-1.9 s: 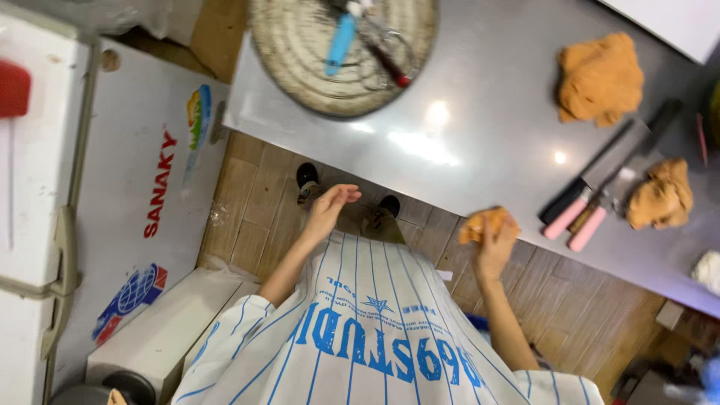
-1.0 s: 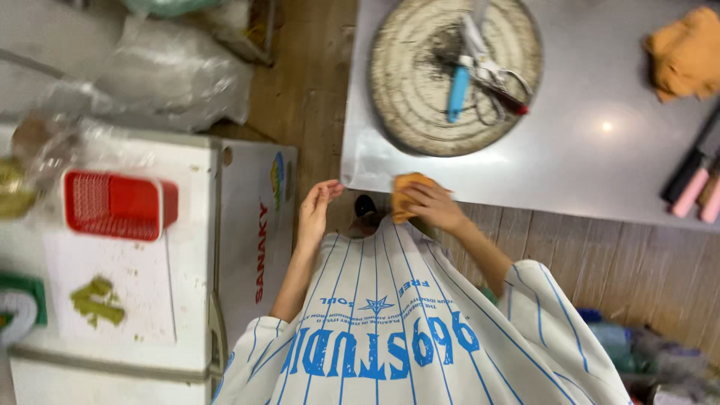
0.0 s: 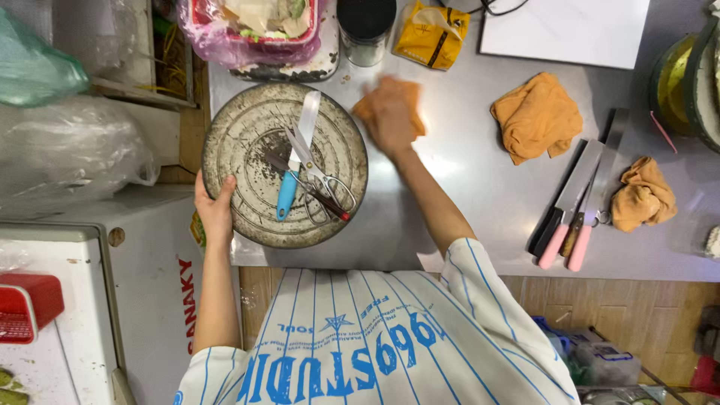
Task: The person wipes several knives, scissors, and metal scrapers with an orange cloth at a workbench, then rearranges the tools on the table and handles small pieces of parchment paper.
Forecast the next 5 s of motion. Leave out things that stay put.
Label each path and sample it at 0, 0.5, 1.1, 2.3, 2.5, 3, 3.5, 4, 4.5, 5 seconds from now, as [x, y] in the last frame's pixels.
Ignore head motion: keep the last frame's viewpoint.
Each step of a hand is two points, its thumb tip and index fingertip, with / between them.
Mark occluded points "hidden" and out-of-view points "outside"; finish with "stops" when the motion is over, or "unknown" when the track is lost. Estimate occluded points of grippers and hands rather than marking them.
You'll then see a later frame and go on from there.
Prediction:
small orange cloth: [390, 107] [426, 207] [330, 197] [477, 271] [522, 269] [455, 149] [426, 166] stops
round worn metal turntable: [285, 164] [330, 159] [438, 173] [438, 173] [417, 174] [311, 184] [309, 159] [308, 157] stops
large folded orange cloth: [537, 117] [537, 117] [537, 117] [537, 117] [537, 117] [537, 117] [537, 117] [537, 117] [537, 117] [548, 108]
yellow tissue packet: [431, 36] [431, 36] [431, 36] [431, 36] [431, 36] [431, 36] [431, 36] [437, 3] outside outside
left hand: [234, 180]/[216, 165] [277, 172]/[243, 158] [260, 220]/[257, 189] [325, 218]/[332, 199] [348, 214]/[348, 194] [253, 197]/[255, 189] [241, 171]/[248, 168] [242, 168]/[249, 163] [242, 163]/[250, 160] [243, 158]/[249, 151]
right hand: [365, 120]/[367, 91] [403, 223]/[413, 195] [296, 216]/[294, 193] [466, 288]/[479, 267] [507, 276]/[533, 265] [454, 160]/[459, 136] [443, 145]/[445, 116] [447, 35]/[447, 8] [456, 49]/[462, 18] [522, 117]/[545, 96]

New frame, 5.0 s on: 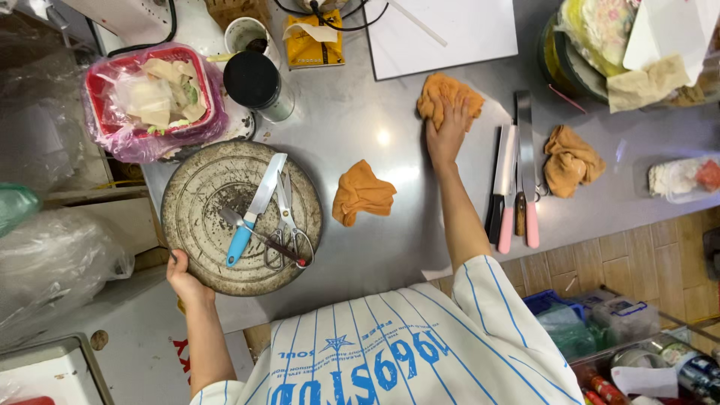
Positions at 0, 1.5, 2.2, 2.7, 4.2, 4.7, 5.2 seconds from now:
round worn metal turntable: [241, 218] [258, 198] stops
large folded orange cloth: [449, 101] [346, 74] stops
small beige paper piece: [647, 82] [647, 82] [496, 180] [465, 176] [349, 90] stops
small metal piping tip: hidden hidden hidden hidden hidden [630, 205] [393, 128]
left hand: [174, 248]/[182, 237] [190, 255]/[154, 255] [494, 185]/[475, 160] [456, 160]/[454, 154] [463, 169]/[440, 151] [465, 185]/[454, 168] [377, 259]/[370, 246]
right hand: [428, 117]/[441, 91] [451, 113]/[455, 93] [504, 203]/[501, 186] [486, 163]/[483, 160] [624, 187]/[652, 174] [613, 201]/[636, 197] [407, 134]/[398, 126]

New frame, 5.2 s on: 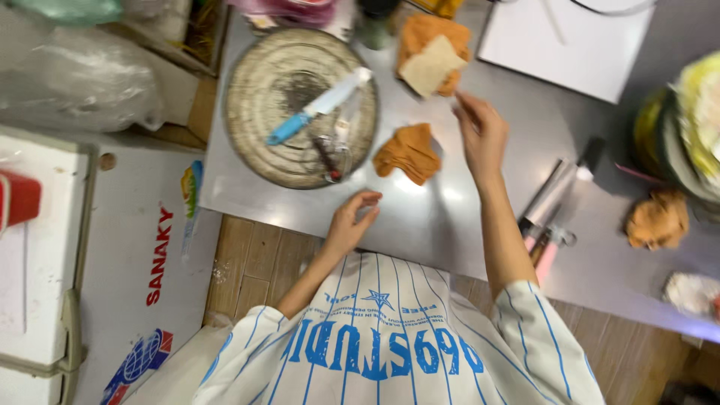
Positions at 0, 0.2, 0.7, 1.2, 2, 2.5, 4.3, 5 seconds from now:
small orange cloth: [407, 153] [407, 153] [407, 153] [407, 153] [436, 172] [517, 135] [455, 108] [455, 108]
left hand: [377, 211]/[378, 197] [323, 210]/[325, 196] [253, 170]/[256, 159] [276, 153]/[282, 141] [445, 192]/[460, 173] [521, 154]/[548, 136] [539, 208]/[552, 188] [574, 206]/[583, 185]
right hand: [469, 113]/[465, 102] outside outside [390, 22]/outside [511, 257]/[536, 251] [542, 225]/[578, 220] outside outside

